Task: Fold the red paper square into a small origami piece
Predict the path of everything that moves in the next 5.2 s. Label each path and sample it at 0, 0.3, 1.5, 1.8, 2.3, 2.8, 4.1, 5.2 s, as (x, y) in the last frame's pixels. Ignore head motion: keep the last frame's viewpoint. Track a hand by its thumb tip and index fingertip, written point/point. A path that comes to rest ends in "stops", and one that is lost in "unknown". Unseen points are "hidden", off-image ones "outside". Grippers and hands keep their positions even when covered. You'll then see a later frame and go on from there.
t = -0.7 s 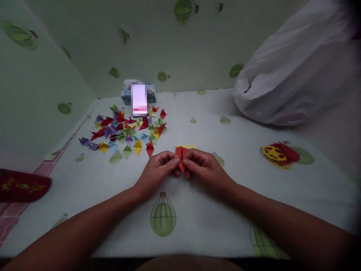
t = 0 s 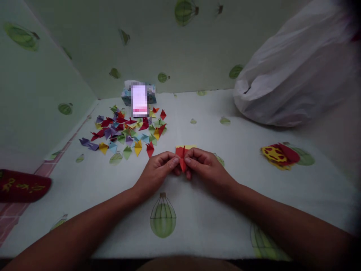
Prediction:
left hand: (182, 159)/(181, 164) (182, 161)/(182, 161) (180, 166)/(179, 162) (178, 164)/(178, 165) (180, 163)/(177, 161) (179, 162)/(179, 165) (181, 160)/(177, 159) (184, 167)/(182, 161)

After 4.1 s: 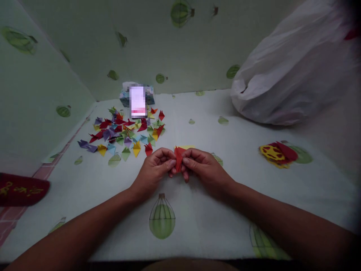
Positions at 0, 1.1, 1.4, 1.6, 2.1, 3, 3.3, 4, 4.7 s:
left hand: (179, 160)/(175, 160) (182, 167)/(180, 161) (179, 165)/(180, 161) (183, 167)/(181, 163) (179, 166)/(178, 164) (177, 164)/(176, 162) (176, 164)/(178, 167) (178, 164)/(180, 166) (184, 166)/(177, 164)
right hand: (181, 159)/(183, 165) (182, 165)/(187, 171) (184, 165)/(189, 170) (183, 165)/(188, 171) (183, 166)/(183, 166) (182, 166)/(183, 171) (181, 165)/(182, 169) (182, 165)/(184, 165) (180, 161)/(186, 168)

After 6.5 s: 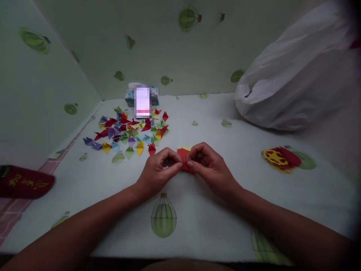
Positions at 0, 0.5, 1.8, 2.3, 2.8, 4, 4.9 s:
right hand: (186, 161)/(192, 160) (186, 162)/(192, 157) (179, 170)/(188, 176) (179, 169)/(189, 177) (183, 163)/(190, 173) (183, 168)/(188, 177) (185, 162)/(189, 173)

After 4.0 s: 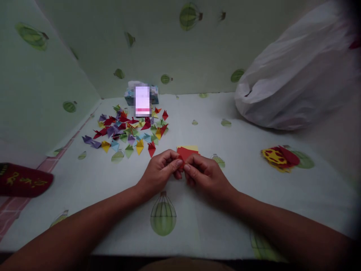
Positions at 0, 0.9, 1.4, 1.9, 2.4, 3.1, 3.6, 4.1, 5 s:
right hand: (184, 167)/(188, 175) (185, 160)/(189, 171) (186, 163)/(187, 163) (188, 163)/(186, 162) (190, 162)/(187, 166) (192, 160)/(189, 170) (192, 162)/(189, 170) (191, 163)/(187, 171) (193, 161)/(191, 166)

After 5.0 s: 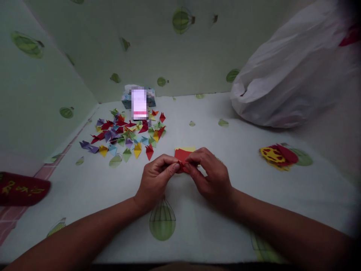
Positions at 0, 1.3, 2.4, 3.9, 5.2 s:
right hand: (189, 163)/(187, 168) (186, 166)/(185, 175) (184, 166)/(180, 171) (185, 164)/(184, 170) (182, 165)/(184, 171)

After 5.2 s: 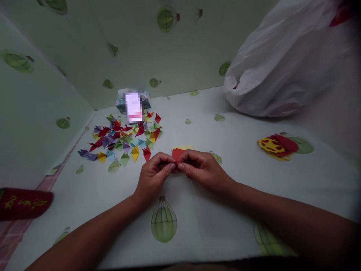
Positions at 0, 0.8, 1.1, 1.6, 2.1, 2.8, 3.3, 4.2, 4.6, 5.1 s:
left hand: (177, 165)/(175, 164) (178, 167)/(176, 166) (177, 165)/(176, 165) (176, 164)/(175, 164) (171, 158)/(169, 158) (177, 162)/(175, 162) (174, 161)/(172, 162) (178, 165)/(173, 161) (177, 166)/(173, 162) (178, 167)/(175, 165)
right hand: (178, 165)/(180, 171) (180, 165)/(184, 174) (180, 164)/(184, 173) (178, 161)/(182, 169) (182, 155)/(185, 164) (179, 165)/(182, 170) (181, 161)/(182, 166) (180, 160)/(180, 164) (180, 159)/(181, 167) (179, 162)/(181, 169)

